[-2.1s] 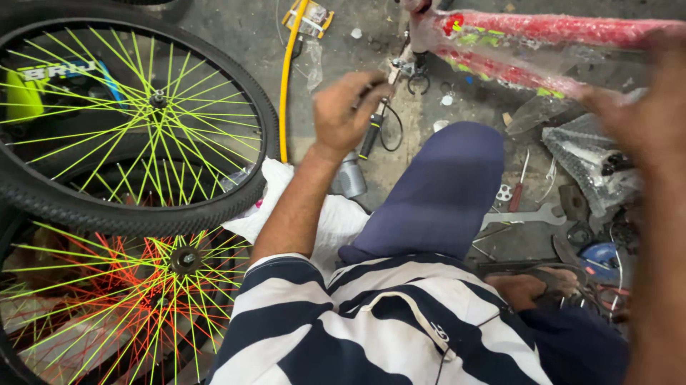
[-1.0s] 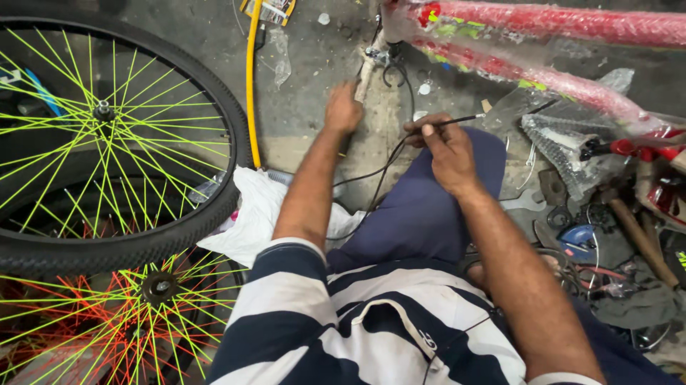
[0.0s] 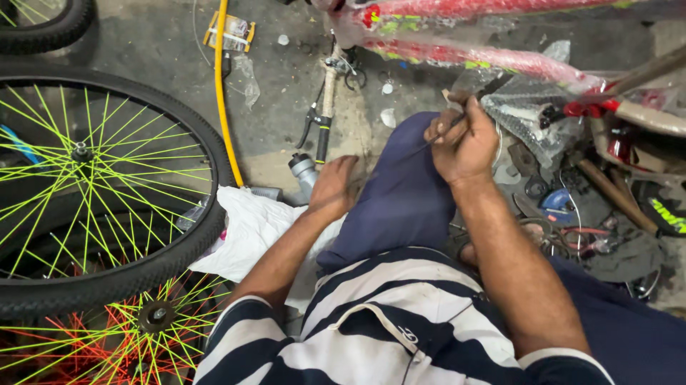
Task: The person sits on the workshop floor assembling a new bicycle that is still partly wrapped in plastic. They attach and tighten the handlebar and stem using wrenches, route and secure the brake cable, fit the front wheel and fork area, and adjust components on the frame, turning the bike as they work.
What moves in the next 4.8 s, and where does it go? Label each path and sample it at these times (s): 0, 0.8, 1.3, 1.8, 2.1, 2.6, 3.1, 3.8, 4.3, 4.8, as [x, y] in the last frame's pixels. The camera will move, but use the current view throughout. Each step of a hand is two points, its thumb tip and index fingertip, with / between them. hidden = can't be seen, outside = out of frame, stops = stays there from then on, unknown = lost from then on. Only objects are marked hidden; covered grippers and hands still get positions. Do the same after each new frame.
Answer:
black brake cable: [445, 130] [386, 156] [372, 157] [374, 153] [389, 146] [374, 132] [319, 133] [303, 113] [293, 101] [297, 92]
brown-handled screwdriver: hidden [430, 230] [430, 230] [430, 230] [437, 228] [476, 177] [377, 114] [336, 100] [321, 84] [326, 82]
left hand: [361, 184]/[358, 157] [363, 176]/[372, 167] [352, 179]/[362, 171] [356, 179]/[361, 171] [364, 176]/[371, 164] [386, 141]/[382, 129] [349, 132]/[354, 120] [319, 123]/[322, 119] [306, 114]/[306, 111] [310, 111]/[310, 109]
right hand: [472, 101]/[451, 99] [431, 167]/[436, 157] [465, 211]/[476, 205] [454, 220]/[460, 218] [450, 208]/[457, 209] [500, 144]/[504, 144] [406, 101]/[410, 90] [377, 57]/[381, 42] [370, 44]/[375, 41] [361, 40]/[370, 39]

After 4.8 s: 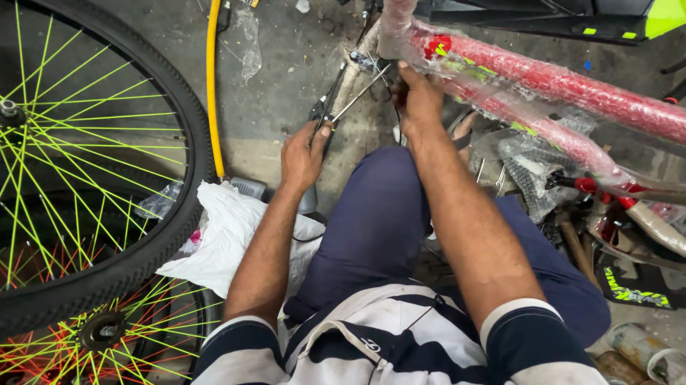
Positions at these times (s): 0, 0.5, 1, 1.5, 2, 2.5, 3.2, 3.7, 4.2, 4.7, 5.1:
black brake cable: [324, 115] [325, 106] [331, 103] [333, 94] [352, 88] [343, 145] [371, 89] [378, 69] [376, 67] [278, 98] [279, 97]
brown-handled screwdriver: [354, 101] [351, 93] [356, 92] [356, 83] [367, 83] [340, 155] [344, 167] stops
left hand: [326, 128]/[326, 122] [329, 118]/[326, 112] [335, 112]/[332, 106] [333, 102]/[330, 99] [351, 99]/[352, 91] [329, 154]/[329, 147] [360, 106]/[358, 95] [367, 71]/[373, 59] [366, 77]/[365, 64] [376, 58]/[377, 52] [369, 56]/[366, 48]
right hand: [404, 58]/[414, 58] [417, 54]/[422, 63] [407, 57]/[414, 56] [402, 59]/[414, 48] [404, 63]/[410, 56] [404, 63]/[412, 49] [404, 62]/[414, 46] [403, 61]/[412, 47] [397, 63]/[407, 59] [408, 113]/[419, 79] [417, 104]/[428, 75]

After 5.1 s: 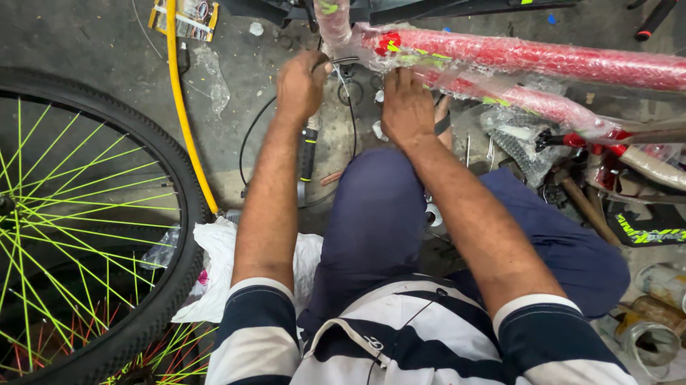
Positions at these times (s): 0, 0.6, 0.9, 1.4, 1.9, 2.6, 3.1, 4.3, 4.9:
black brake cable: [253, 123] [255, 123] [253, 124] [251, 110] [239, 119] [245, 121] [243, 118] [252, 124] [264, 123]
left hand: [331, 63]/[327, 55] [332, 63]/[328, 57] [328, 64]/[325, 57] [330, 63]/[329, 50] [332, 55]/[326, 47] [332, 61]/[325, 50] [331, 62]/[325, 56] [324, 70]/[321, 65] [328, 77]/[324, 72]
right hand: [390, 97]/[393, 67] [388, 93]/[393, 72] [384, 95]/[390, 69] [387, 93]/[393, 66] [383, 89]/[392, 73] [382, 88]/[388, 69] [387, 84]/[393, 73] [460, 137]/[474, 118] [458, 112]/[470, 97]

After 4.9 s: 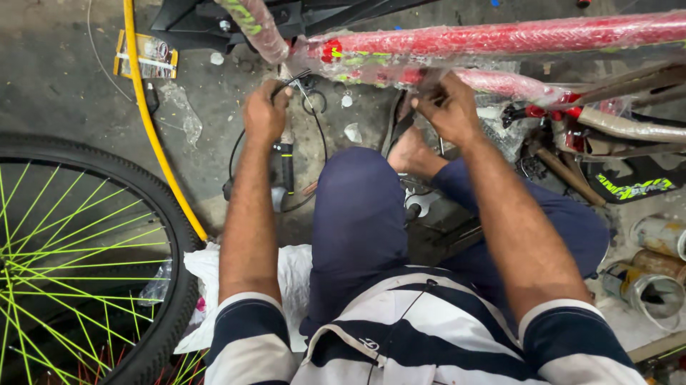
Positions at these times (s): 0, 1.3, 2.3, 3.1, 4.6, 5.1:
black brake cable: [236, 144] [276, 93] [326, 149] [247, 105] [223, 120] [223, 120]
left hand: [290, 91]/[285, 86] [282, 92]/[281, 90] [287, 95]/[283, 100] [242, 147]/[240, 137] unknown
right hand: [418, 102]/[426, 86] [419, 78]/[423, 68] [423, 82]/[421, 67] [491, 84]/[490, 84] unknown

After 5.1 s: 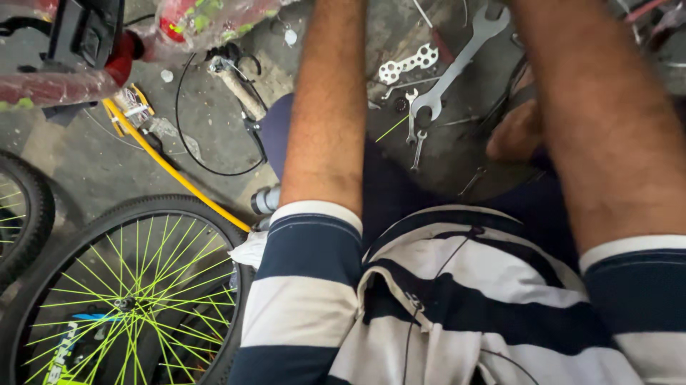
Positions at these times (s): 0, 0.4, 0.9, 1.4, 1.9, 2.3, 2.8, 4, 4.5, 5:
black brake cable: [180, 128] [179, 117] [176, 98] outside outside outside outside outside outside outside
brown-handled screwdriver: hidden [386, 91] [379, 85] [372, 80] [507, 15] [471, 7] outside outside outside outside

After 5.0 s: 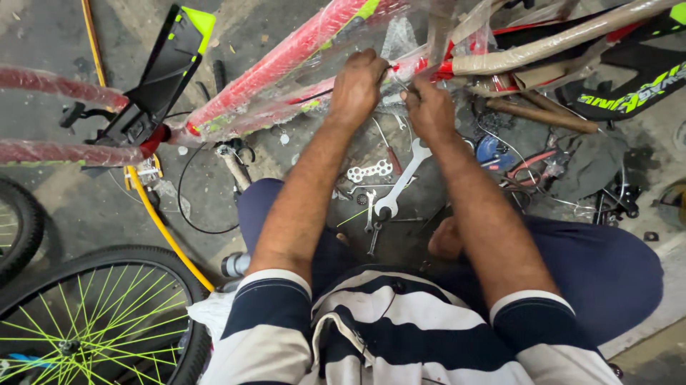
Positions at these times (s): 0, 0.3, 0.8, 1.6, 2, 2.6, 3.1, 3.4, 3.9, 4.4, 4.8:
black brake cable: [322, 94] [319, 94] [376, 71] [393, 66] [377, 66] [350, 71] stops
brown-handled screwdriver: [401, 83] [403, 86] [431, 89] [478, 94] [491, 85] [414, 154] [364, 199] [364, 218] stops
left hand: [380, 74]/[382, 69] [379, 75]/[377, 72] [373, 79]/[372, 69] [375, 75]/[378, 68] [354, 79]/[356, 71] [311, 166]/[304, 157] [191, 190]/[201, 190] [249, 182]/[252, 175] [260, 176]/[262, 160] [234, 180]/[237, 180] [216, 163]/[219, 166]
right hand: [401, 91]/[410, 85] [401, 91]/[409, 89] [411, 77]/[415, 70] [414, 75]/[413, 70] [416, 75]/[419, 71] [459, 95]/[468, 85] [368, 189]/[375, 181] [392, 206]/[397, 186] [404, 205]/[411, 184] [423, 194]/[437, 176] [424, 193]/[438, 178]

